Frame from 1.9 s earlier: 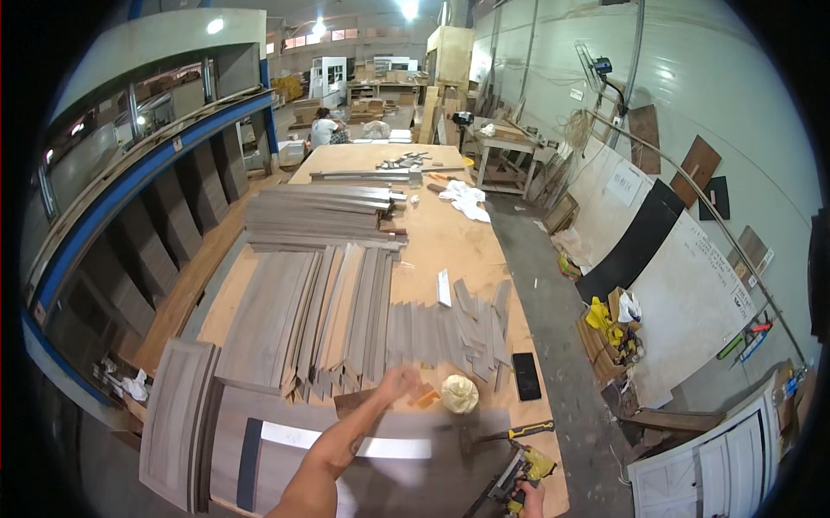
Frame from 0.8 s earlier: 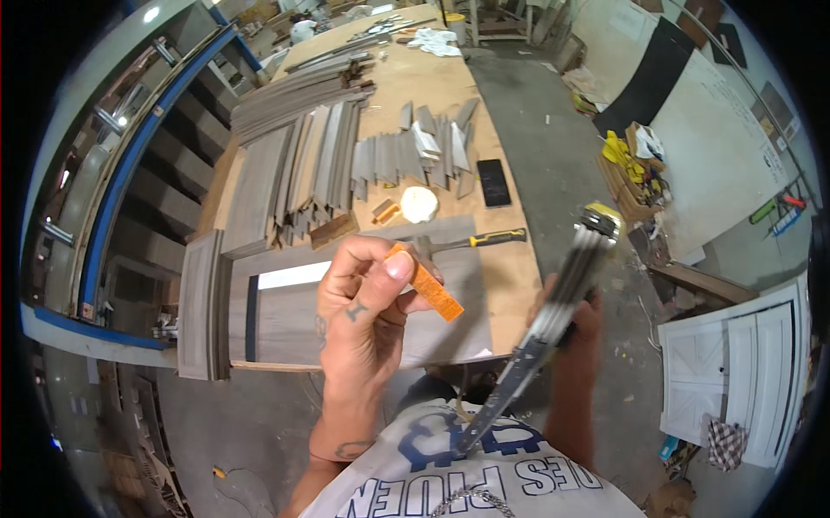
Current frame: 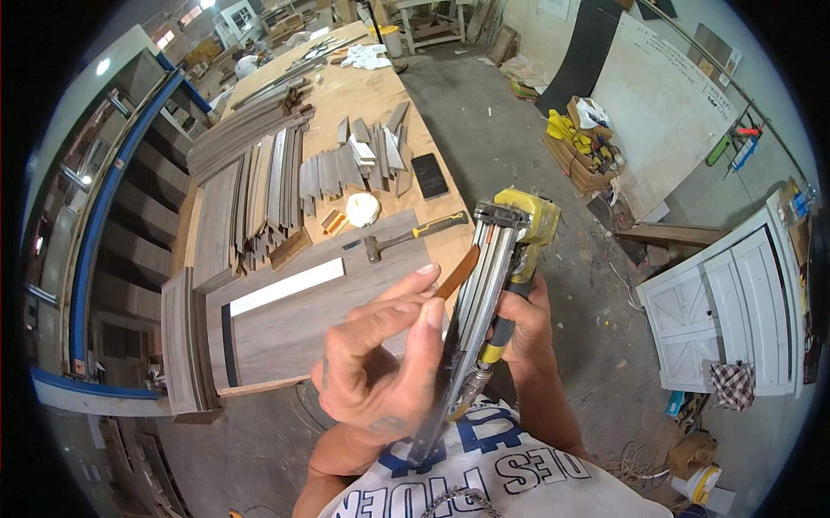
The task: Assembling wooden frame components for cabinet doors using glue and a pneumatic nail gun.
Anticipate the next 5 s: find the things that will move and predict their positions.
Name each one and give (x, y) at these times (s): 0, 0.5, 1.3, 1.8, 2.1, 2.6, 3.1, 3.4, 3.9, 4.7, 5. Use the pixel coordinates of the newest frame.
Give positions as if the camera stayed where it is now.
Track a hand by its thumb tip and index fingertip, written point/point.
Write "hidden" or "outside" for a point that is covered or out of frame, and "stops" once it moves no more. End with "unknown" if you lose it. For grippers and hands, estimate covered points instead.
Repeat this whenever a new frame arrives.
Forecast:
yellow pneumatic nail gun: (499, 275) (491, 283) (485, 275) (484, 264) (475, 262) (473, 260) (484, 278) (475, 278) stops
orange strip of nails: (456, 276) (444, 299) (456, 250) (471, 221) hidden hidden hidden hidden hidden hidden hidden
long mitered wooden strip: hidden hidden hidden hidden hidden hidden hidden hidden (268, 236) (455, 254) (450, 357)
short mitered wooden strip: hidden hidden hidden hidden hidden hidden hidden hidden hidden (312, 179) (326, 282)
left hand: (427, 309)/(401, 307) (426, 339)/(396, 342) (472, 380)/(434, 297) (262, 418)/(251, 315) (313, 350)/(317, 251) (326, 366)/(333, 358) (288, 363)/(289, 360) (246, 316)/(246, 308) (247, 312)/(256, 314) (325, 201)/(320, 202) (295, 306)/(304, 302)
right hand: (490, 292)/(492, 284) (481, 305)/(481, 290) (476, 297)/(476, 283) (483, 280)/(489, 273) (470, 286)/(479, 272) (482, 274)/(487, 261) (491, 278)/(506, 269) (279, 239)/(292, 236) (284, 274)/(282, 280) (438, 255)/(450, 240) (455, 349)/(467, 334)

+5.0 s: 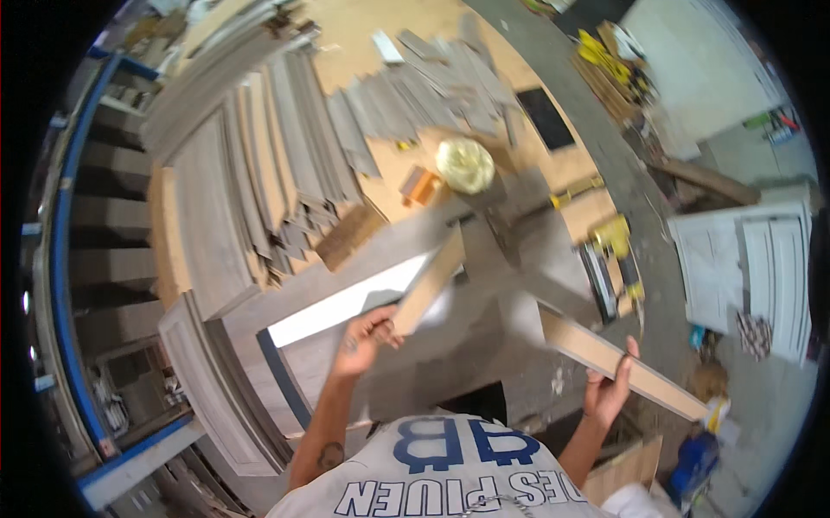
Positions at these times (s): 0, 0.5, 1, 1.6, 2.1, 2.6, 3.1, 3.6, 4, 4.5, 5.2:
yellow pneumatic nail gun: (612, 263) (612, 263) (612, 263) (612, 263) (612, 263) (612, 263) (612, 263) (612, 263) (615, 261) (587, 287) (580, 257)
long mitered wooden strip: (620, 365) (557, 405) (527, 385) (528, 384) (527, 384) (527, 385) (527, 385) (533, 380) (540, 387) (536, 381) (522, 368)
short mitered wooden strip: (429, 282) (449, 346) (477, 343) (481, 340) (477, 336) (482, 338) (483, 339) (464, 345) (468, 346) (464, 347) (446, 342)
left hand: (392, 327)/(401, 316) (476, 355)/(485, 325) (485, 353)/(488, 322) (491, 355)/(490, 321) (489, 358)/(506, 336) (487, 347)/(493, 320) (489, 350)/(494, 317) (488, 359)/(494, 321) (499, 359)/(506, 325) (498, 359)/(505, 326) (485, 348)/(490, 317)
right hand: (631, 362)/(628, 336) (560, 389)/(561, 375) (544, 397)/(542, 388) (546, 397)/(543, 389) (544, 397)/(542, 389) (543, 395)/(542, 388) (544, 397)/(541, 388) (567, 388)/(567, 385) (623, 258)/(639, 241) (594, 281)/(611, 268) (519, 387)/(540, 356)

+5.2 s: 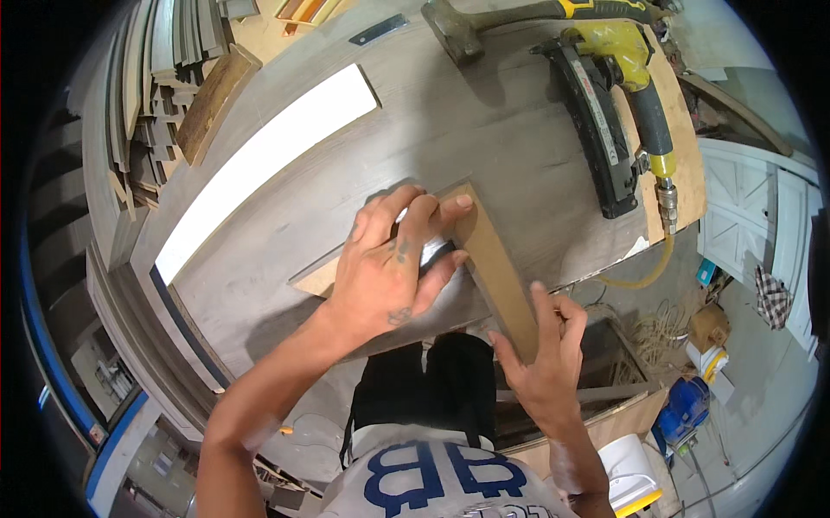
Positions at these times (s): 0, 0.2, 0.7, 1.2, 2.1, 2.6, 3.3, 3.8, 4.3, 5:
yellow pneumatic nail gun: (620, 110) (620, 110) (620, 110) (620, 110) (620, 110) (615, 115) (556, 155) (556, 155) (555, 156) (621, 81)
long mitered wooden strip: (512, 304) (508, 290) (499, 279) (514, 294) (499, 290) (517, 317) (514, 313) (513, 313) (512, 311) (447, 299)
short mitered wooden strip: (363, 253) (357, 238) (349, 221) (359, 223) (351, 226) (354, 224) (349, 226) (350, 229) (347, 230) (252, 356)
left hand: (443, 262)/(446, 202) (437, 241)/(442, 177) (419, 221)/(426, 154) (417, 232)/(418, 155) (476, 211)/(426, 133) (468, 199)/(419, 133) (468, 202)/(418, 135) (467, 203)/(420, 136) (468, 204)/(415, 137) (282, 292)/(239, 272)
right hand: (505, 334)/(546, 284) (494, 327)/(524, 279) (487, 293)/(505, 243) (491, 301)/(507, 245) (487, 300)/(502, 249) (640, 121)/(663, 102) (553, 166)/(605, 134) (562, 165)/(606, 140) (564, 157)/(601, 136) (473, 360)/(457, 310)

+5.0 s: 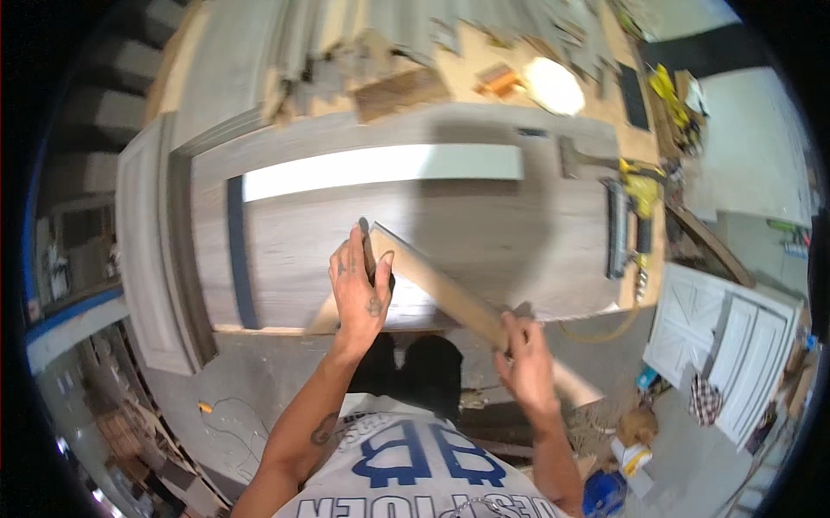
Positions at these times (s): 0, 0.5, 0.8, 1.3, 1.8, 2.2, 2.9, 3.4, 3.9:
long mitered wooden strip: (482, 317) (417, 198) (423, 201) (472, 191) stops
short mitered wooden strip: (340, 298) (280, 261) (275, 246) (274, 257) (274, 269) stops
long mitered wooden strip: hidden hidden hidden (320, 32) (398, 216) (611, 253) (556, 380) (532, 350) (531, 350)
short mitered wooden strip: hidden hidden hidden hidden (437, 6) (421, 103) (486, 276) (503, 273) (503, 274)
left hand: (390, 260)/(359, 228) (298, 260)/(262, 238) (296, 256)/(258, 235) (339, 85)/(326, 70) (443, 34)/(433, 28) (346, 135)/(362, 129) (500, 292)/(528, 260) (514, 290)/(534, 257) (514, 291)/(534, 258)
right hand: (500, 359)/(507, 318) (433, 219)/(430, 197) (402, 220)/(405, 210) (332, 128)/(348, 140) (431, 285)/(429, 250) (533, 434)/(558, 414) (565, 394)/(571, 384) (545, 377)/(547, 368) (547, 376)/(545, 370)

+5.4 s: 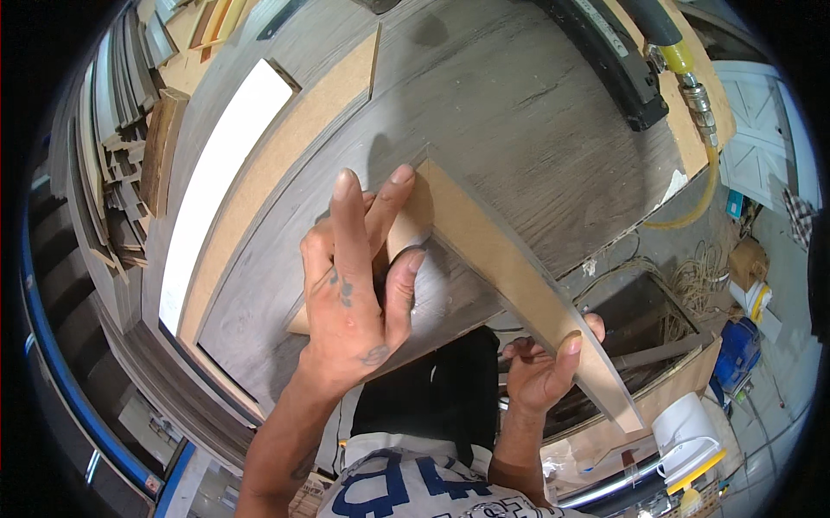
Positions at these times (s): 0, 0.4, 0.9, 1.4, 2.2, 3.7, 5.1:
yellow pneumatic nail gun: (629, 45) (629, 45) (629, 45) (629, 45) (578, 116) outside outside
long mitered wooden strip: (542, 300) (540, 293) (542, 300) (535, 307) (540, 331) (556, 349) (371, 363)
short mitered wooden strip: (376, 253) (358, 261) (352, 262) (342, 274) (336, 287) (339, 285) (459, 155)
left hand: (408, 250)/(344, 168) (432, 238)/(344, 157) (447, 230)/(368, 187) (433, 229)/(370, 196) (451, 224)/(389, 183) (442, 222)/(383, 192) (301, 414)/(273, 389)
right hand: (586, 340)/(586, 313) (581, 342)/(592, 319) (585, 341)/(586, 313) (540, 394)/(540, 366) (583, 130)/(629, 82) (596, 325)/(634, 265) (466, 204)/(486, 124)

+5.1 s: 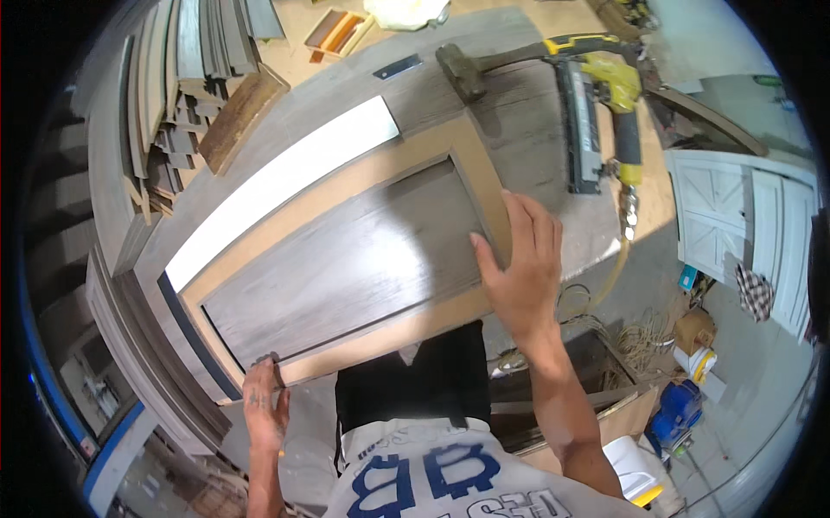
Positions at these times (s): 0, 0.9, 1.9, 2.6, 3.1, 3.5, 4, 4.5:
yellow pneumatic nail gun: (602, 114) (602, 114) (581, 147) (566, 148) (560, 146) (558, 143) (564, 142) (629, 212)
long mitered wooden strip: (386, 339) (400, 336) (368, 339) stops
left hand: (284, 392)/(270, 360) (285, 397)/(271, 361) (473, 178)/(437, 133) (483, 178)/(444, 135) (480, 184)/(438, 137) (478, 182)/(435, 134) (482, 181)/(439, 136) (402, 221)/(343, 160)
right hand: (484, 238)/(512, 193) (492, 255)/(515, 207) (588, 148)/(598, 152) (589, 140)/(585, 147) (583, 133)/(579, 139) (576, 138)/(575, 140) (579, 135)/(580, 131) (663, 217)/(652, 232)

